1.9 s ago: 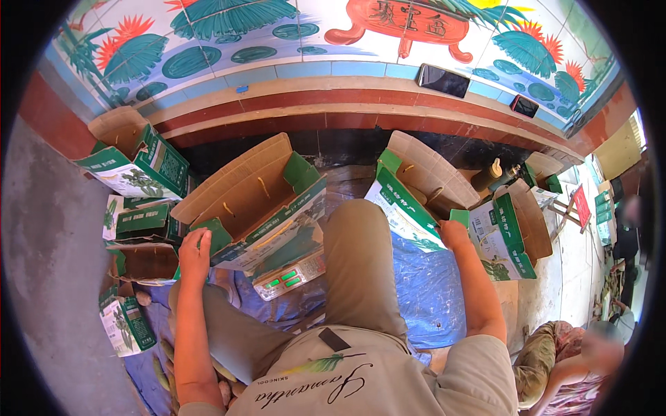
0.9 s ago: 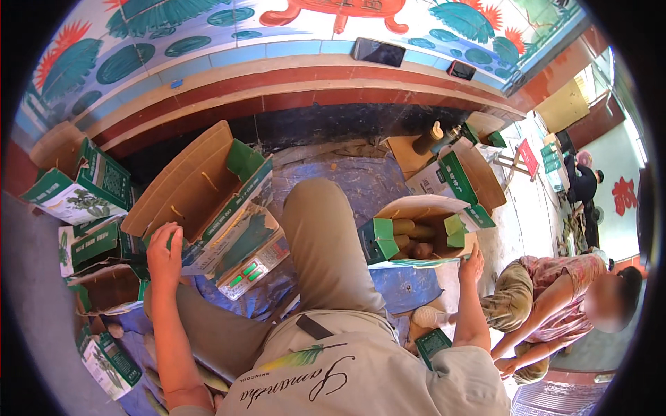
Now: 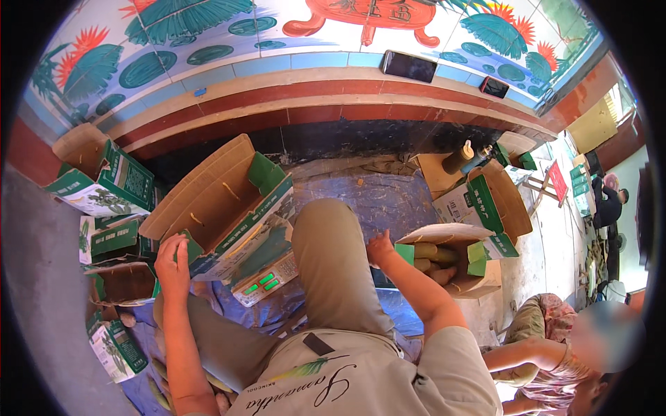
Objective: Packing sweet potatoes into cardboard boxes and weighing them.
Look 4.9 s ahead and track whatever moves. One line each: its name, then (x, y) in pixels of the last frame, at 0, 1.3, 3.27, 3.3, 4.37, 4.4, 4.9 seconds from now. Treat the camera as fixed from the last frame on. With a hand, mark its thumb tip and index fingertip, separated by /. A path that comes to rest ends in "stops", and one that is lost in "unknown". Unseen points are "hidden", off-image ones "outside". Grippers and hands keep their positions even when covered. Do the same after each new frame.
open green cardboard box with yellow handles: (224, 213) (216, 222) (223, 233) (222, 234) (214, 230) (213, 233) (210, 228)
large pink sweet potato: hidden hidden hidden hidden (215, 364) (216, 367) (225, 373)
left hand: (183, 244)/(183, 241) (218, 266)/(207, 258) (221, 263)/(211, 259) (221, 261)/(211, 258) (201, 359)/(203, 359) (207, 364)/(209, 365) (228, 352)/(212, 350)
right hand: (373, 258)/(373, 250) (341, 173)/(340, 164) (259, 237)/(261, 233) (260, 237)/(262, 233) (255, 225)/(257, 220) (253, 226)/(256, 221) (252, 230)/(251, 225)

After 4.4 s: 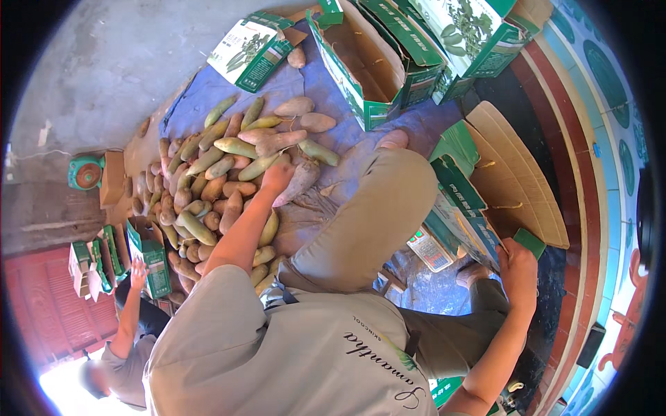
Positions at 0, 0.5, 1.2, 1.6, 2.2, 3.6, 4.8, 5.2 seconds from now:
open green cardboard box with yellow handles: (489, 194) (492, 189) (497, 203) (499, 201) (501, 201) (504, 208) (508, 202) (504, 200)
large pink sweet potato: (299, 181) (289, 186) hidden hidden hidden (486, 132) (490, 210) (484, 204)
left hand: (299, 170)/(297, 171) (316, 185)/(311, 165) (310, 177)/(308, 164) (308, 175)/(303, 163) (319, 175)/(310, 157) (428, 105)/(418, 61) (476, 202)/(475, 167) (476, 207)/(473, 179)
right hand: (505, 251)/(509, 252) (502, 252)/(506, 249) (491, 243)/(499, 244) (482, 238)/(491, 240) (480, 240)/(488, 241) (498, 250)/(496, 247) (487, 249)/(485, 246) (490, 254)/(488, 251)

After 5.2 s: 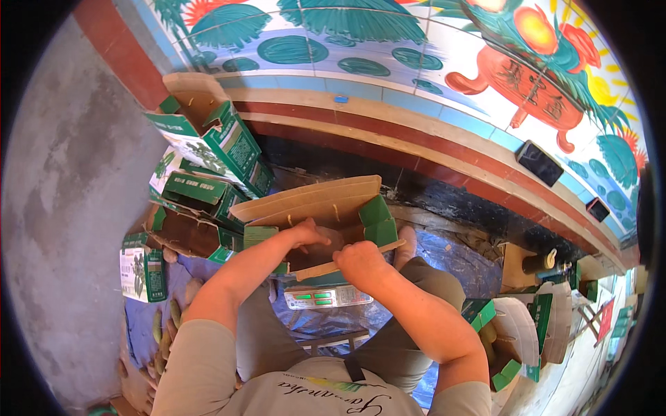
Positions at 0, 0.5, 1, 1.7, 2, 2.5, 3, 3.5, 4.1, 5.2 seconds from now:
large pink sweet potato: (325, 239) (311, 254) stops
long yellow-green sweet potato: hidden hidden hidden outside outside outside hidden hidden hidden (176, 262)
left hand: (331, 244)/(316, 228) (317, 229)/(318, 218) (214, 272)/(209, 268) (268, 381)/(259, 375) (284, 398)/(275, 392) (275, 406)/(273, 405) (266, 388)/(252, 377) (243, 336)/(241, 333) (255, 327)/(257, 328) (169, 285)/(169, 264)
right hand: (349, 265)/(348, 265) (348, 256)/(346, 254) (355, 250)/(354, 249) (363, 248)/(363, 242) (356, 246)/(355, 240) (358, 243)/(359, 237) (358, 252)/(356, 245) (346, 255)/(344, 253) (344, 256)/(344, 255) (353, 268)/(349, 265)

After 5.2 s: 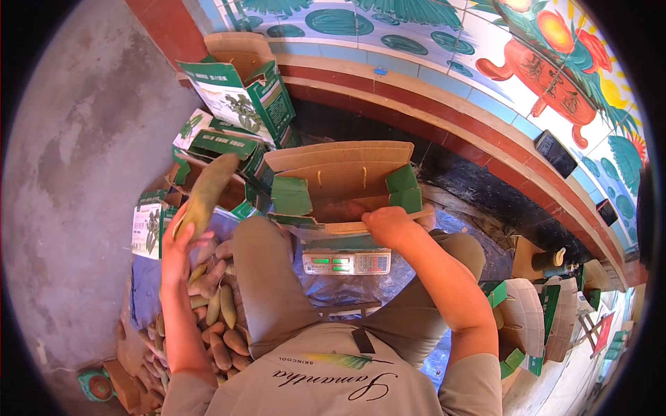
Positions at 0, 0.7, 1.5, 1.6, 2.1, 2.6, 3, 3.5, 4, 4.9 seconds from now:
long yellow-green sweet potato: (208, 193) (346, 193) hidden hidden hidden hidden hidden hidden hidden hidden
green sweet potato with a thin root: (249, 341) (249, 341) (249, 341) (249, 341) (249, 341) (252, 336) (249, 332) (248, 314) (248, 291) (271, 179)
left hand: (194, 222)/(195, 205) (328, 185)/(333, 182) (220, 242)/(221, 240) (226, 271)/(227, 271) (260, 335)/(261, 337) (270, 345)/(261, 340) (272, 334)/(256, 329) (280, 335)/(281, 337) (250, 287)/(258, 288) (217, 193)/(223, 207)
right hand: (378, 227)/(374, 224) (374, 223)/(371, 222) (386, 217)/(381, 214) (388, 217)/(382, 212) (393, 210)/(386, 205) (392, 200)/(388, 192) (392, 198)/(389, 189) (392, 200)/(384, 191) (389, 206)/(380, 197) (368, 222)/(367, 221)

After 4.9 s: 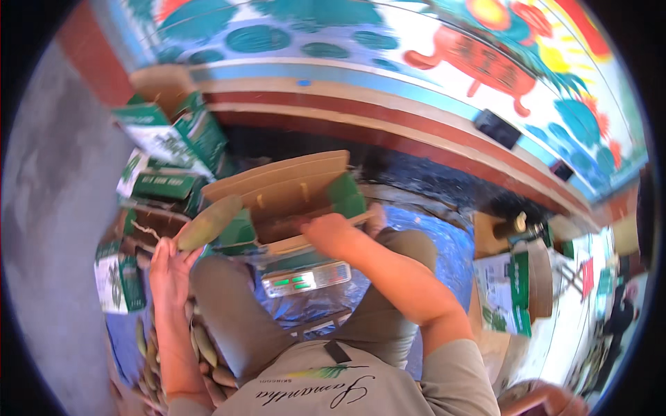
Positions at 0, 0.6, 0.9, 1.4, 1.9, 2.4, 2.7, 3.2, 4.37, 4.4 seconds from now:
open green cardboard box with yellow handles: (288, 210) (297, 207) (294, 206) (290, 205) (290, 206) (293, 205) (293, 205) (294, 205) (278, 200) (278, 200)
green sweet potato with a thin root: (209, 223) (274, 215) (292, 208) (289, 222) (286, 234) stops
left hand: (164, 241)/(173, 255) (242, 199)/(243, 214) (247, 192)/(254, 201) (168, 237)/(173, 233) (168, 232)/(170, 218) (207, 225)/(198, 203) (206, 224)/(198, 203) (206, 224)/(199, 203) (205, 225)/(179, 200) (206, 226)/(179, 200)
right hand: (318, 238)/(316, 238) (310, 238)/(309, 237) (310, 239)/(309, 238) (310, 242)/(308, 240) (312, 242)/(311, 241) (311, 248)/(309, 245) (308, 247)/(306, 241) (302, 249)/(306, 242) (297, 223)/(290, 175) (297, 223)/(292, 175)

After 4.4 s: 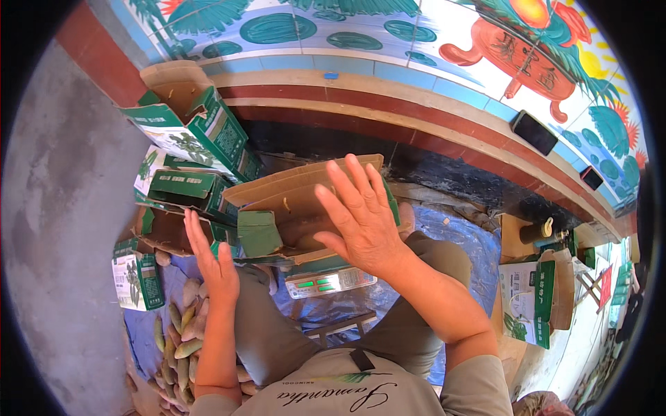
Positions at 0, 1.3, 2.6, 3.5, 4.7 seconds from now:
open green cardboard box with yellow handles: (302, 216) (314, 212) stops
right hand: (325, 239)/(319, 190) (322, 261)/(334, 248) (323, 266)/(333, 250) (337, 252)/(338, 249) (338, 249)/(340, 248)

